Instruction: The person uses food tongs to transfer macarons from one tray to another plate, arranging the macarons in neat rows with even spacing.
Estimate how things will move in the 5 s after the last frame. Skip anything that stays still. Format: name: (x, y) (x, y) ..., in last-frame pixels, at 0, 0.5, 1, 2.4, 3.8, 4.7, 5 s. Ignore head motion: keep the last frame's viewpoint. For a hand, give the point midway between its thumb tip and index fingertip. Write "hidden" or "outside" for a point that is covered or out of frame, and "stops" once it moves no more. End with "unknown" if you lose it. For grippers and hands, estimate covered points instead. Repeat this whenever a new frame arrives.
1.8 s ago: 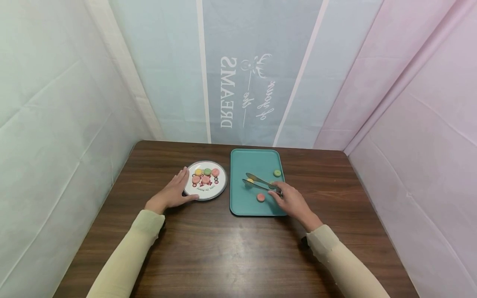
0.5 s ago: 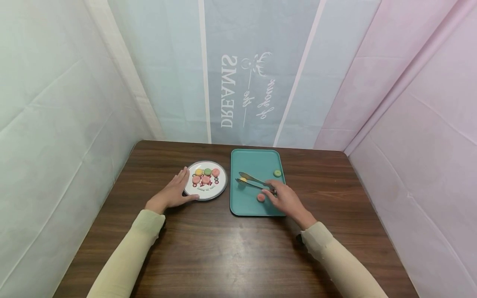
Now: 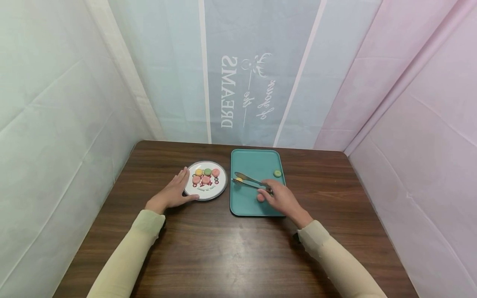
metal food tongs: (251, 182) (247, 181) (244, 181) (234, 178) (228, 177) stops
yellow macaron: (239, 179) (235, 178) (232, 178) (222, 176) (216, 176) stops
right hand: (263, 189) (259, 188) (255, 187) (246, 183) (239, 181) stops

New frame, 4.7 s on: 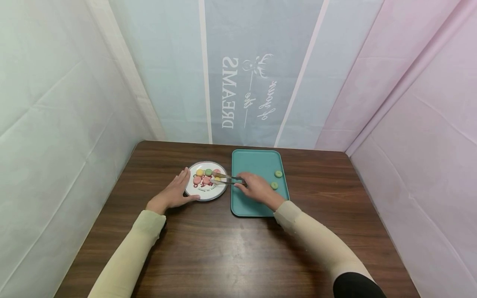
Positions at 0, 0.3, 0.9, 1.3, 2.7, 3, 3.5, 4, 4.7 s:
metal food tongs: (229, 179) (229, 179) (229, 180) (229, 179) (228, 179) (228, 179) (232, 181) (240, 182) (250, 182)
right hand: (238, 184) (238, 184) (237, 185) (237, 184) (239, 183) (240, 184) (244, 187) (250, 187) (262, 188)

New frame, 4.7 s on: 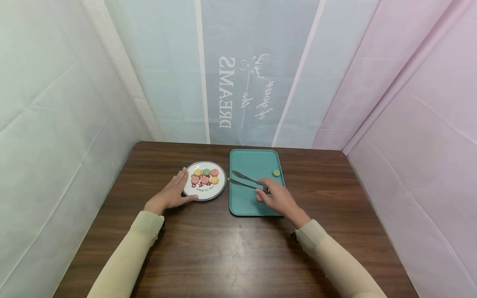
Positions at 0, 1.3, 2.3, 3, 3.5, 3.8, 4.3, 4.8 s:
metal food tongs: (247, 181) (270, 179) (284, 176) stops
right hand: (260, 188) (281, 188) (295, 184) (299, 183) stops

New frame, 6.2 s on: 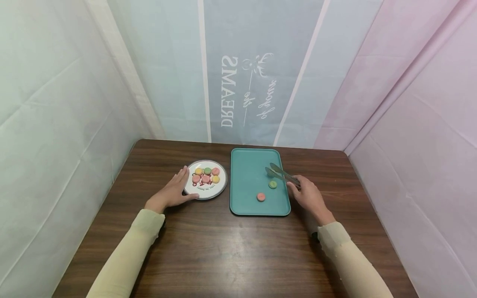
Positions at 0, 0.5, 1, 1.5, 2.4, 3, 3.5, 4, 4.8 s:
metal food tongs: (282, 175) (277, 175) (271, 177) (267, 178) (260, 180) (256, 182) (252, 183) (249, 183) (245, 183)
green macaron: (271, 172) (266, 174) (259, 175) (255, 176) (248, 179) (244, 181) (240, 182) (237, 182) (233, 182)
right hand: (295, 183) (290, 184) (283, 185) (278, 186) (272, 188) (268, 189) (264, 190) (261, 190) (256, 190)

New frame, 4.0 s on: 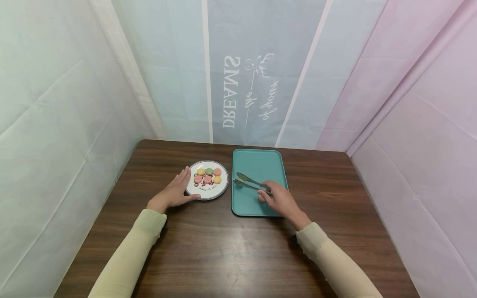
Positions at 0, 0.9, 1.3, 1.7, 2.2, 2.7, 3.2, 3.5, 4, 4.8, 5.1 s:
metal food tongs: (251, 183) (246, 183) (242, 183) (239, 184) (234, 183) (229, 184) (226, 184) (224, 184) (219, 184) (212, 186) (209, 187)
green macaron: (239, 182) (235, 182) (230, 183) (227, 183) (223, 183) (218, 182) (214, 182) (211, 182) (207, 182) (200, 185) (198, 187)
right hand: (263, 190) (258, 190) (253, 190) (249, 189) (245, 189) (240, 189) (236, 189) (234, 190) (230, 190) (223, 192) (221, 192)

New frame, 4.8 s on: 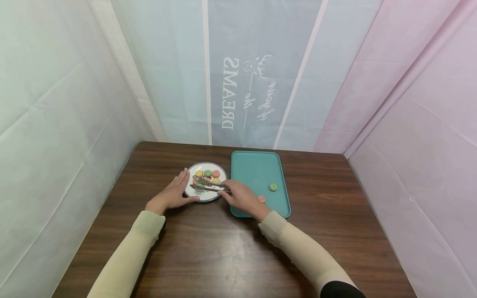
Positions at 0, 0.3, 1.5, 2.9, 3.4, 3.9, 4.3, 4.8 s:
metal food tongs: (210, 185) (208, 186) (203, 184) (205, 181) (211, 180) (221, 179) (227, 178) (234, 178)
right hand: (222, 191) (219, 191) (214, 190) (217, 188) (223, 187) (232, 186) (238, 185) (245, 185)

